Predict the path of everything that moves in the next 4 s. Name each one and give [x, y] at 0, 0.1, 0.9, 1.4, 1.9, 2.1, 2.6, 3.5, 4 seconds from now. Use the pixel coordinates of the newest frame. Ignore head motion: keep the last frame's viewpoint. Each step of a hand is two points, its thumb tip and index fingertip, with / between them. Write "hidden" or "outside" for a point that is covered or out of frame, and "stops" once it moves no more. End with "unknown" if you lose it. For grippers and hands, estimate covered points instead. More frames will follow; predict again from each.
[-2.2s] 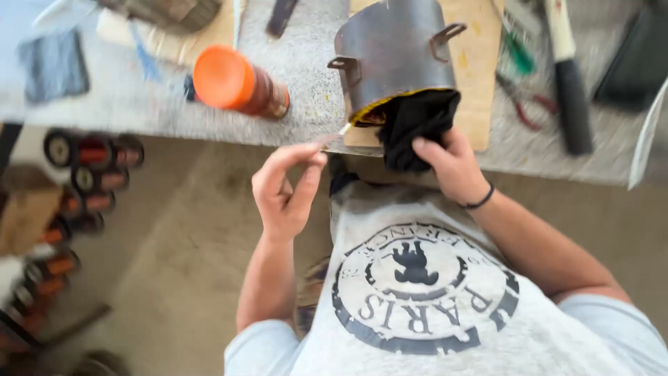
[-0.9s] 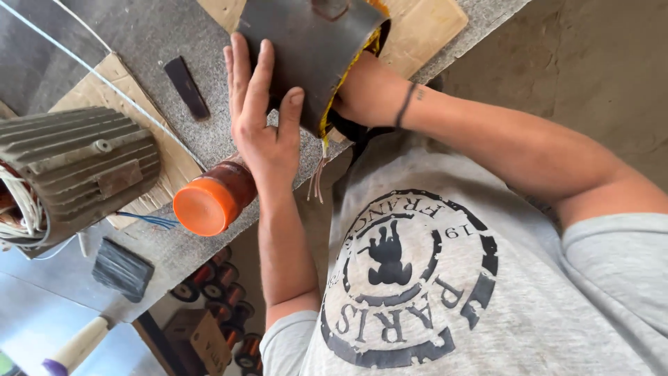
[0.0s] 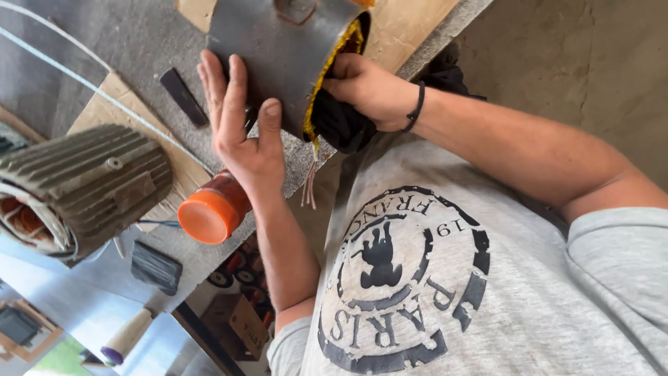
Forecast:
black cloth rag: [340, 122] [330, 116] [342, 113] [398, 81] [312, 126] [318, 113] [340, 111] [393, 105] [346, 103]
grey cylindrical motor stator with copper windings: [287, 54] [288, 59] [290, 68] [296, 92] [287, 106] [291, 103] [287, 102] [310, 100] [310, 100]
left hand: [271, 98]/[233, 62] [272, 100]/[234, 64] [274, 99]/[234, 62] [285, 161]/[233, 141] [297, 137]/[247, 107] [294, 132]/[252, 103] [270, 123]/[253, 97] [406, 147]/[374, 117] [344, 115]/[333, 107]
right hand: [310, 81]/[292, 74] [307, 78]/[289, 72] [345, 104]/[342, 107] [405, 111]/[403, 89] [328, 102]/[337, 113] [338, 95]/[353, 99] [332, 105]/[339, 101] [440, 153]/[399, 145] [437, 52]/[418, 58]

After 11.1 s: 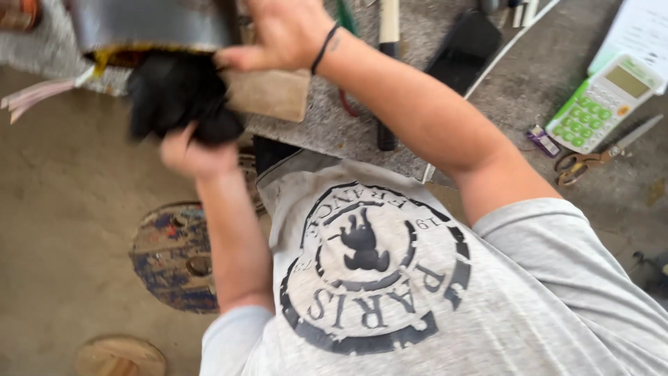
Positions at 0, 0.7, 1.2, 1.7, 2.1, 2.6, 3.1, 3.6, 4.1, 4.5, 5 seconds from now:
black cloth rag: [179, 96] [216, 82] [20, 226] [80, 31] [72, 19] outside stops
grey cylindrical motor stator with copper windings: hidden hidden [201, 57] [201, 57] [119, 40] [115, 43] [117, 39] [119, 43] [126, 34] [154, 5] [154, 5]
green-handled screwdriver: [344, 16] [344, 16] [344, 16] [351, 99] [212, 157] [183, 102] [193, 135] [194, 133] [186, 104] [289, 179] [311, 97]
left hand: [189, 115]/[190, 105] [187, 51]/[160, 30] [46, 244]/outside [81, 48]/outside [81, 33]/outside [132, 94]/[61, 13] [121, 81]/[64, 2] [120, 84]/[65, 5] [121, 85]/outside [98, 76]/[67, 12] [196, 182]/[212, 175]

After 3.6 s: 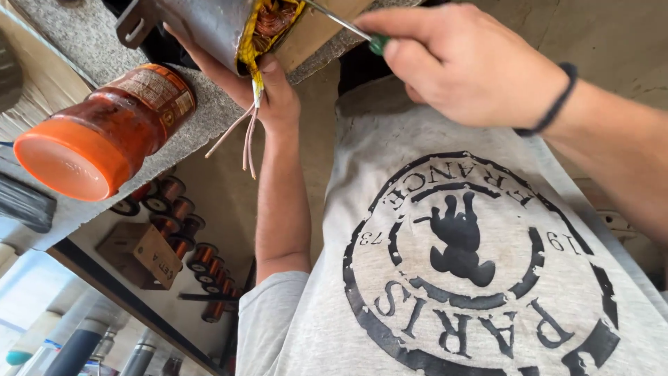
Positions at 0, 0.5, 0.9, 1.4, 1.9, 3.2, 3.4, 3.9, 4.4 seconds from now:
grey cylindrical motor stator with copper windings: [230, 23] [225, 5] outside outside outside hidden hidden hidden hidden
green-handled screwdriver: [372, 41] [334, 15] outside outside outside hidden hidden hidden hidden
left hand: [266, 65]/[173, 35] [267, 64]/[171, 22] [247, 73]/[178, 35] [404, 106]/[412, 84] outside unknown
right hand: [397, 42]/[354, 29] [357, 21]/[313, 7] [542, 14]/outside outside outside outside unknown

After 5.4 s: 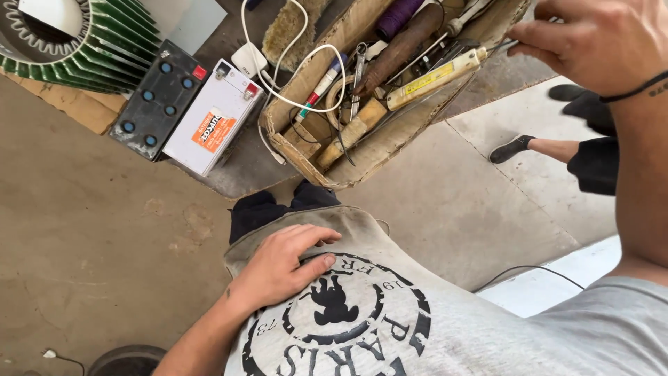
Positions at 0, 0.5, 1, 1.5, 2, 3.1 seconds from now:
long thin metal blade: [444, 84] [440, 67] [54, 266] outside outside hidden
left hand: [334, 258]/[338, 240] [322, 249]/[325, 232] outside outside outside unknown
right hand: [506, 37]/[520, 28] outside [263, 231]/[259, 238] outside outside outside

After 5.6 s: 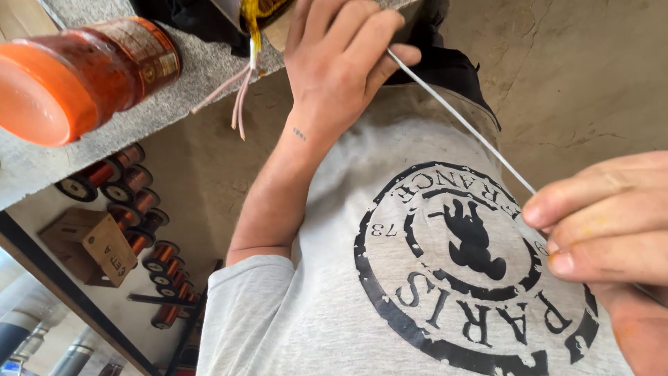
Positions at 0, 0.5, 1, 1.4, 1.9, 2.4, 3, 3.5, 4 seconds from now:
long thin metal blade: [459, 117] [460, 131] [446, 110] [446, 105] [437, 109] [456, 123] [460, 138] [446, 90] [446, 154]
left hand: [419, 51]/[392, 27] [443, 74]/[416, 55] [440, 66]/[412, 53] [420, 40]/[396, 23] [423, 55]/[401, 39] [455, 73]/[438, 54] [456, 85]/[454, 42] [417, 32]/outside [448, 108]/[447, 75]
right hand: [650, 363]/[570, 266] [627, 342]/[622, 328] [658, 359]/[583, 296] [615, 342]/[550, 291] [599, 359]/[540, 301] [597, 335]/[547, 304] outside/[582, 336] [627, 367]/[542, 280] [596, 369]/[579, 351]

